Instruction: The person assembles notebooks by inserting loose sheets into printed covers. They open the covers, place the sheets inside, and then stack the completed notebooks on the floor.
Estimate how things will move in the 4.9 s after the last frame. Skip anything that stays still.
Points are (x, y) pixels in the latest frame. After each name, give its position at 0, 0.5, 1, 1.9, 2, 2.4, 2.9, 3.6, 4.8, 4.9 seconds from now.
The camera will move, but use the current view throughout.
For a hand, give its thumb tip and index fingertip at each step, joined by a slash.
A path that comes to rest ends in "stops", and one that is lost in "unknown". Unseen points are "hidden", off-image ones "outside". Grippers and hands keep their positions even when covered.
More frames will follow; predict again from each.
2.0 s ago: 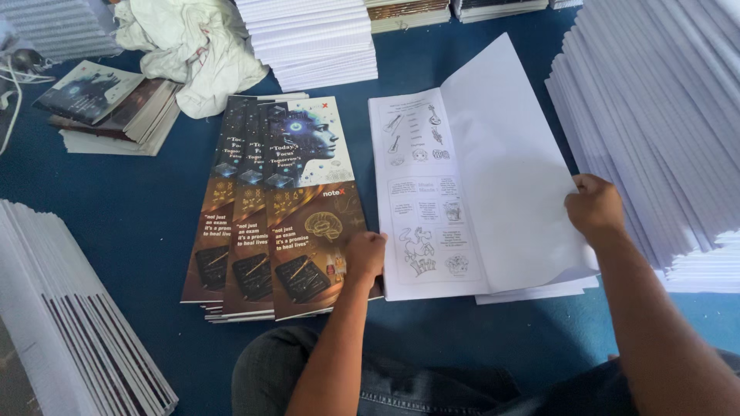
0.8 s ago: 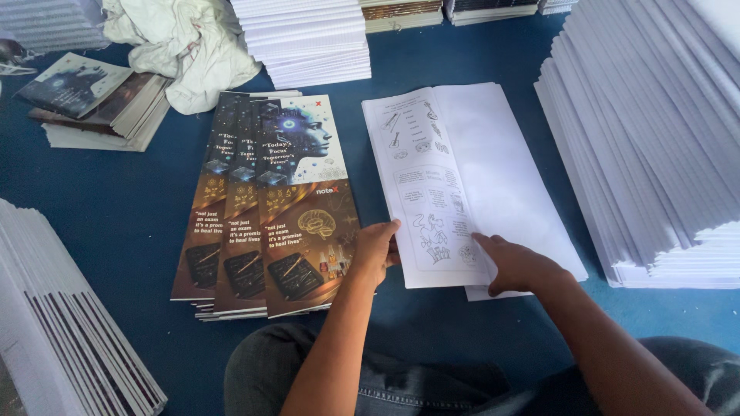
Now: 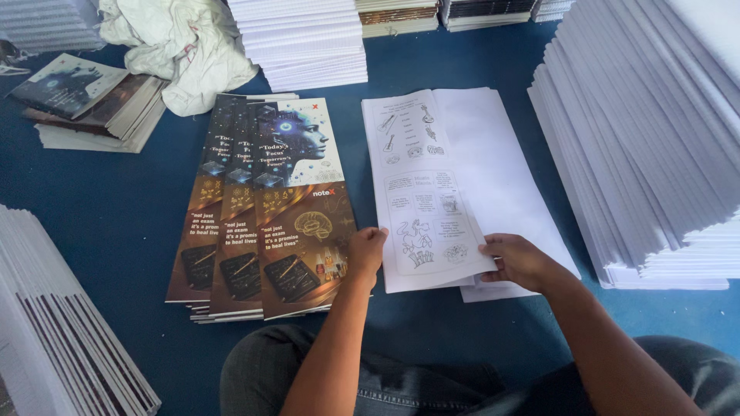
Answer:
folded sheet printed with index tables and drawings: (423, 191) (420, 174) (426, 187) (457, 187) (462, 181) (464, 179) (457, 184) (457, 188) (463, 187) (463, 187)
left hand: (386, 230)/(389, 240) (382, 224)/(387, 236) (404, 225)/(405, 234) (396, 220)/(390, 238) (396, 223)/(391, 239) (397, 228)/(391, 243) (400, 238)/(392, 251) (397, 246)/(389, 257) (414, 238)/(406, 240) (423, 231)/(416, 233)
right hand: (480, 244)/(476, 247) (484, 230)/(474, 233) (471, 245)/(488, 223) (524, 204)/(525, 199) (539, 208)/(540, 204) (553, 232)/(562, 229) (549, 251)/(573, 241) (547, 261)/(563, 245) (532, 211)/(545, 190) (557, 189)/(574, 164)

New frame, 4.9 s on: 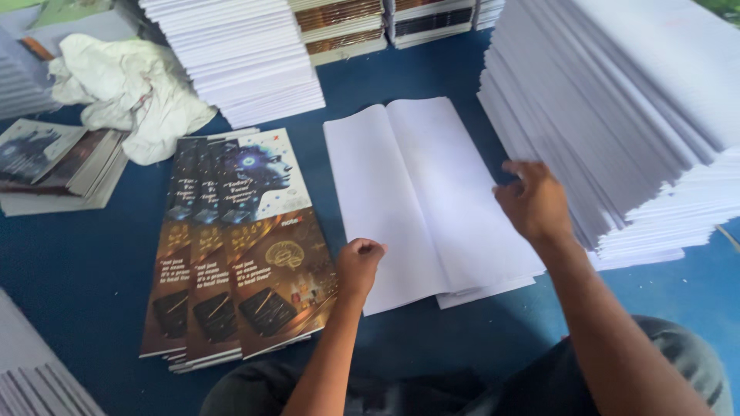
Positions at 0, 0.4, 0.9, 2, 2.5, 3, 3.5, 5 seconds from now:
folded sheet printed with index tables and drawings: (416, 199) (416, 199) (416, 199) (416, 199) (416, 199) (416, 199) (416, 199) (398, 208)
folded bundle of ruled pages: hidden (704, 49) (702, 47) (691, 67) (668, 82) (619, 83) (574, 114) (477, 179)
left hand: (386, 245)/(381, 248) (439, 209)/(437, 214) (538, 184)/(534, 189) (672, 114)/(672, 135) (633, 139)/(629, 141) (551, 153)/(549, 150) (503, 198)/(500, 176) (367, 274)/(348, 263)
right hand: (498, 190)/(509, 165) (633, 99)/(653, 82) (685, 112)/(703, 87) (684, 107)/(718, 91) (695, 113)/outside (663, 137)/(695, 147) (601, 138)/(594, 142) (499, 188)/(503, 177)

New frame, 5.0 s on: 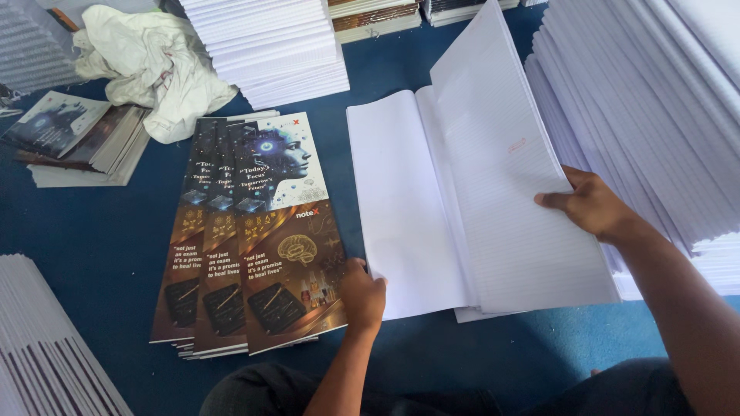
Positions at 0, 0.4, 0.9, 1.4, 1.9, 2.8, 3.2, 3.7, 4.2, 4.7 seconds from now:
folded sheet printed with index tables and drawings: (422, 208) (424, 208) (422, 201) (417, 200) (456, 175) (484, 165) (475, 170) (466, 171) stops
folded bundle of ruled pages: (515, 185) (513, 181) (513, 181) (510, 183) (511, 181) (493, 168) hidden hidden hidden hidden
left hand: (384, 277)/(365, 264) (379, 274)/(372, 276) (379, 259)/(366, 253) (391, 247)/(384, 256) (461, 200)/(471, 201) (422, 177)/(408, 174) (420, 190)/(415, 169) (405, 175)/(412, 165) (400, 176)/(410, 166) (399, 174)/(409, 164)
right hand: (539, 197)/(544, 183) (536, 196)/(543, 184) (537, 196)/(542, 182) (534, 196)/(537, 180) (522, 203)/(526, 190) (522, 186)/(520, 176) (510, 191)/(507, 179) (503, 192)/(498, 183) (502, 197)/(496, 185) (500, 199)/(497, 184)

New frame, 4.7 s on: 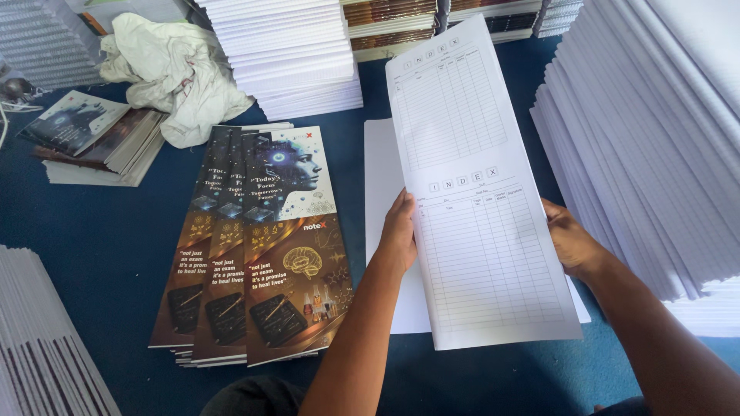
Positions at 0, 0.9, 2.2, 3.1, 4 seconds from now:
folded sheet printed with index tables and drawings: (474, 191) (471, 192) (465, 217) (464, 231) (457, 233)
left hand: (409, 194)/(419, 184) (417, 193)/(423, 196) (434, 206)/(433, 204) (435, 249)/(433, 248) (431, 254)/(427, 249)
right hand: (511, 224)/(507, 208) (507, 225)/(502, 216) (508, 213)/(499, 220) (486, 240)/(491, 232) (476, 258)/(484, 260)

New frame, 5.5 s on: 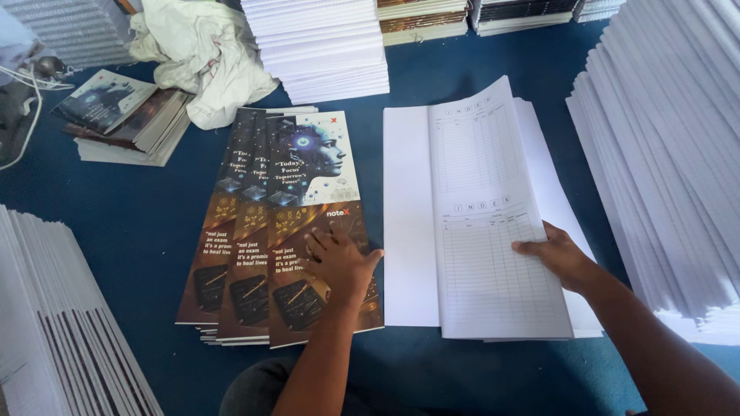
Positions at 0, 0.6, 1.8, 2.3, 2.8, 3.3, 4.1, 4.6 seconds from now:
folded sheet printed with index tables and drawings: (491, 217) (491, 219) (495, 216) (519, 191) (495, 209) (489, 211) hidden hidden
printed noteX notebook cover: (318, 220) (306, 222) (335, 202) (387, 209) (415, 215) (418, 222) (441, 204) (444, 205)
left hand: (380, 255)/(331, 226) (361, 251)/(335, 229) (379, 238)/(350, 188) (432, 248)/(417, 206) (477, 264)/(459, 221) (391, 244)/(362, 224) (388, 223)/(387, 203) (388, 224)/(385, 205)
right hand: (513, 245)/(517, 229) (513, 247)/(518, 232) (517, 241)/(520, 224) (541, 224)/(544, 208) (501, 243)/(501, 224) (486, 245)/(488, 231) (486, 237)/(482, 228) (485, 241)/(481, 231)

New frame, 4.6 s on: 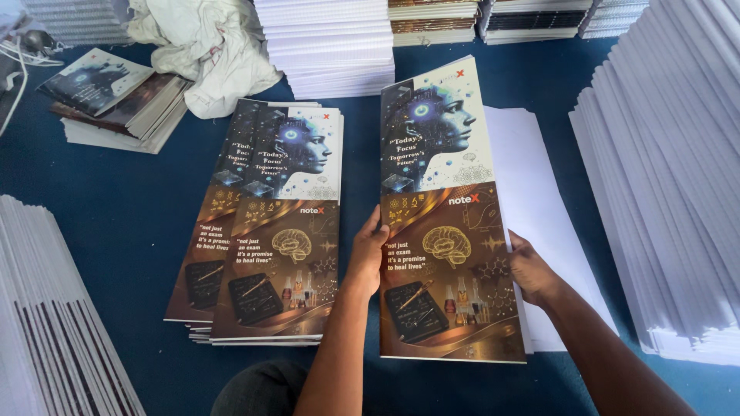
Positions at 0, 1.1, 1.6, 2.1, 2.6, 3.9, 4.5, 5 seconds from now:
printed noteX notebook cover: (444, 208) (447, 206) (451, 206) (438, 217) (436, 222) (388, 201) (145, 210) outside
left hand: (387, 225)/(384, 205) (407, 229)/(387, 197) (417, 235)/(389, 196) (410, 240)/(389, 210) (409, 241)/(381, 221) (354, 262)/(338, 220) (103, 296)/(93, 241) outside
right hand: (484, 247)/(479, 237) (488, 257)/(493, 239) (488, 260)/(483, 245) (491, 247)/(480, 230) (473, 262)/(476, 256) (428, 240)/(427, 231) (207, 246)/(213, 232) outside

